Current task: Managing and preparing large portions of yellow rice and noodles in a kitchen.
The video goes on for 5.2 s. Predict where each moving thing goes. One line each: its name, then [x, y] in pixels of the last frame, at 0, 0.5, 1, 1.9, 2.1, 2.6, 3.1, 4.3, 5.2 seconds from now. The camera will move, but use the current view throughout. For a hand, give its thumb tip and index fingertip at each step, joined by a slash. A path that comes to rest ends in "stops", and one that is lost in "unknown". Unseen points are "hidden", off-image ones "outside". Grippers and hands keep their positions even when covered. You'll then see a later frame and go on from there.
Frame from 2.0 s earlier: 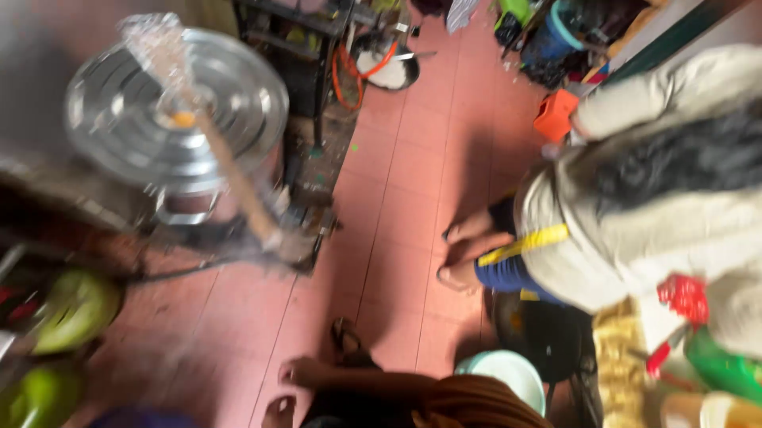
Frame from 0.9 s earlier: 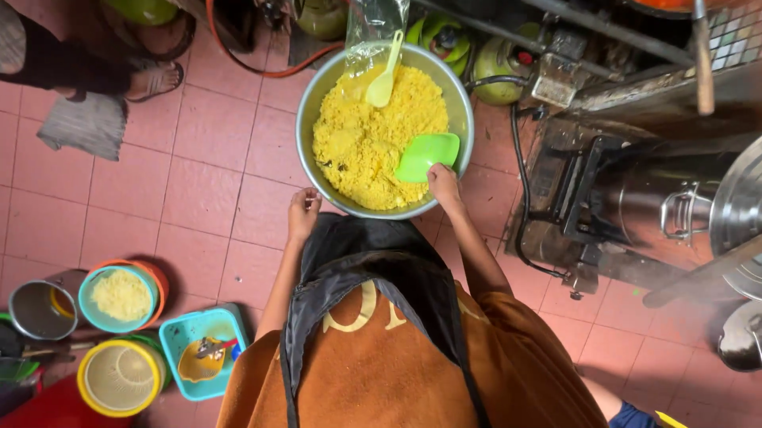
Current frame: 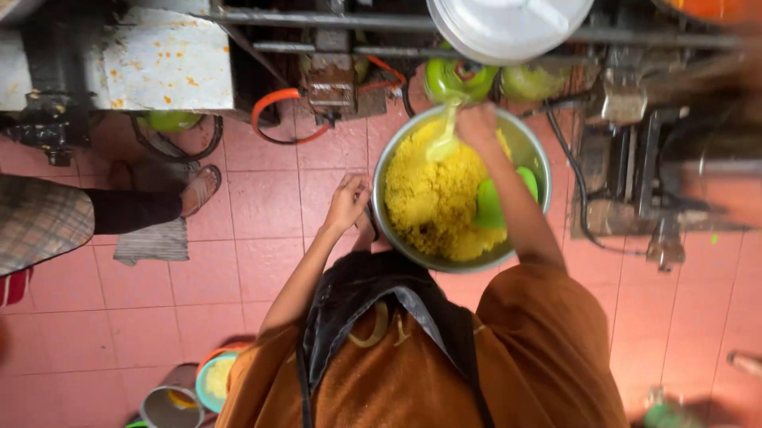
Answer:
green plastic scoop: [502, 199] [502, 199] [500, 193] [467, 204] [475, 215] [466, 229] [433, 201] hidden hidden
pale yellow rice paddle: [444, 139] [486, 143] stops
clear plastic bag: [444, 107] [532, 110] stops
left hand: [370, 189]/[370, 180] [392, 222]/[392, 214] [382, 240]/[381, 233] [383, 220]/[378, 218] [384, 216]/[377, 211] [379, 200]/[380, 192] [268, 92]/[271, 85] outside outside
right hand: [462, 124]/[462, 118] [538, 182]/[543, 172] [510, 209]/[496, 187] [486, 214]/[491, 202] [493, 226]/[500, 214] [454, 240]/[477, 223] [438, 66]/[439, 72] outside outside

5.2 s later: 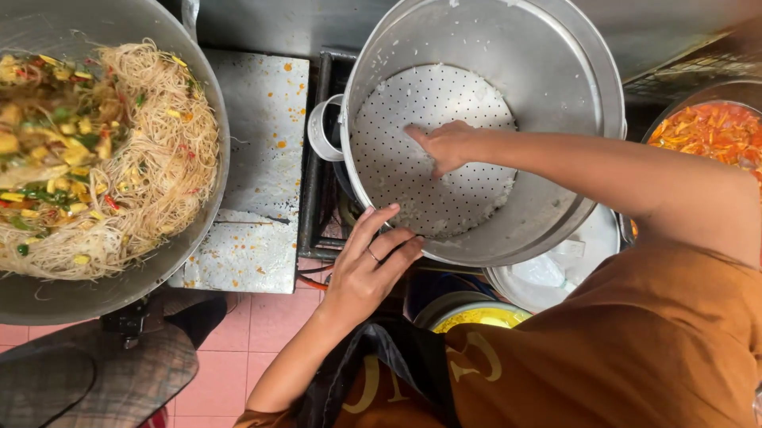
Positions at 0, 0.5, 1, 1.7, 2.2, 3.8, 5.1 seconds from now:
perforated metal steamer plate: [433, 151] [458, 119] [466, 107] [500, 105] [585, 101] [507, 82] [476, 105]
left hand: [413, 258]/[418, 244] [391, 271]/[385, 255] [328, 274]/[319, 262] [343, 280]/[338, 268] [309, 318]/[303, 308] [492, 57]/[496, 33] [415, 35]/[393, 5]
right hand: [436, 178]/[411, 128] [452, 154]/[413, 118] [453, 146]/[417, 104] [490, 129]/[456, 96] [535, 119]/[527, 93] [505, 92]/[443, 66] [456, 125]/[445, 91]

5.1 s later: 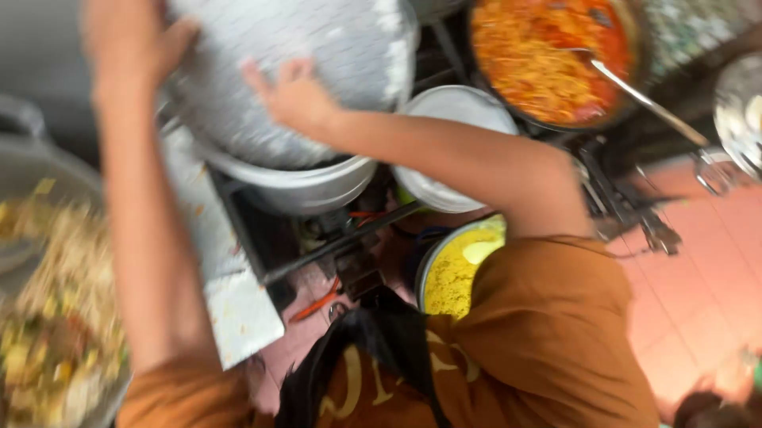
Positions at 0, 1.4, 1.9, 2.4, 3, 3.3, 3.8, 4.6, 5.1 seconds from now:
perforated metal steamer plate: [289, 69] [304, 129] [292, 123] [292, 123] hidden hidden hidden hidden hidden
left hand: [192, 38]/[153, 23] [138, 237]/[105, 226] [235, 259]/[230, 258] [426, 354]/[432, 345] outside outside outside outside outside
right hand: [291, 96]/[262, 74] [310, 140]/[268, 118] [260, 82]/[251, 65] [468, 343]/[470, 336] outside outside outside outside outside

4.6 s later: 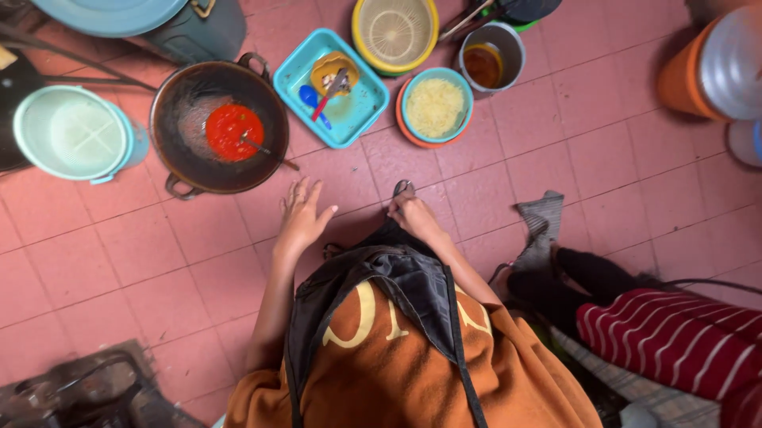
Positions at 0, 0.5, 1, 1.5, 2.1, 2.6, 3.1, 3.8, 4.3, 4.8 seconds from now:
left hand: [333, 209]/[317, 182] [326, 97]/[358, 73] [261, 189]/[277, 157] [206, 265]/[211, 231] [224, 384]/[213, 359] [258, 365]/[244, 346] [240, 359]/[230, 339] [221, 324]/[220, 304] [234, 262]/[240, 251] [245, 191]/[245, 184]
right hand: [394, 216]/[395, 210] [459, 145]/[463, 137] [372, 153]/[362, 143] [324, 209]/[310, 202] [277, 274]/[262, 275] [278, 271]/[264, 276] [277, 266]/[264, 269] [267, 269]/[257, 266] [282, 245]/[267, 235] [292, 202]/[290, 198]

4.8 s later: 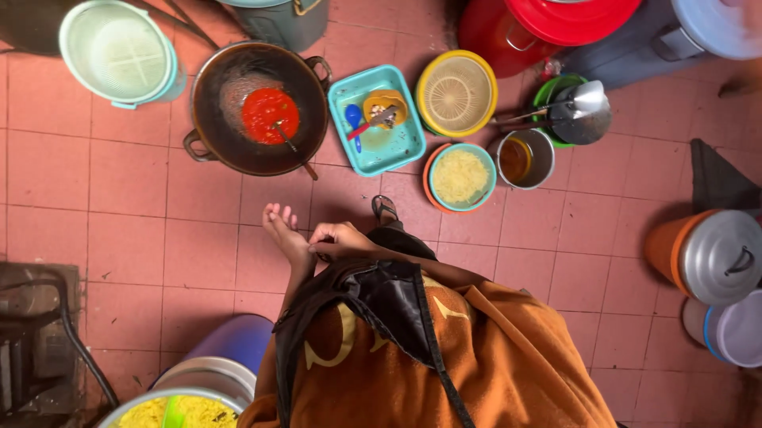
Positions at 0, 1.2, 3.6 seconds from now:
left hand: [270, 215]/[271, 205] outside outside
right hand: [312, 252]/[311, 245] [247, 389]/[238, 389] [278, 282]/[275, 272]

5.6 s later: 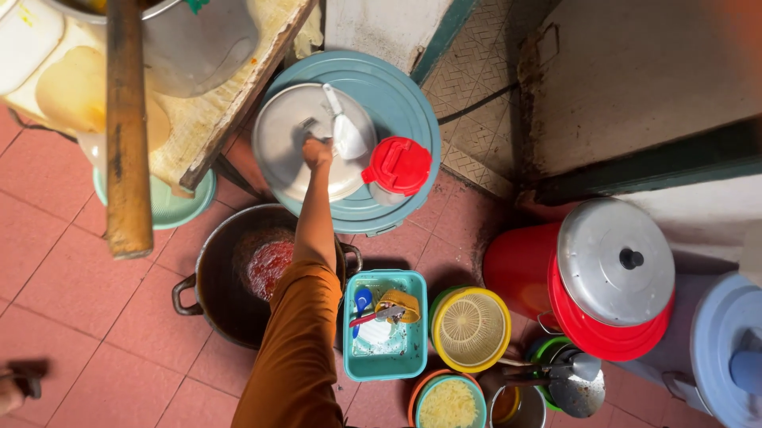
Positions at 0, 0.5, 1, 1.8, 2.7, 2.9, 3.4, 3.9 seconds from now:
left hand: [334, 134]/[313, 135] [293, 326]/[286, 322] outside outside outside outside outside outside

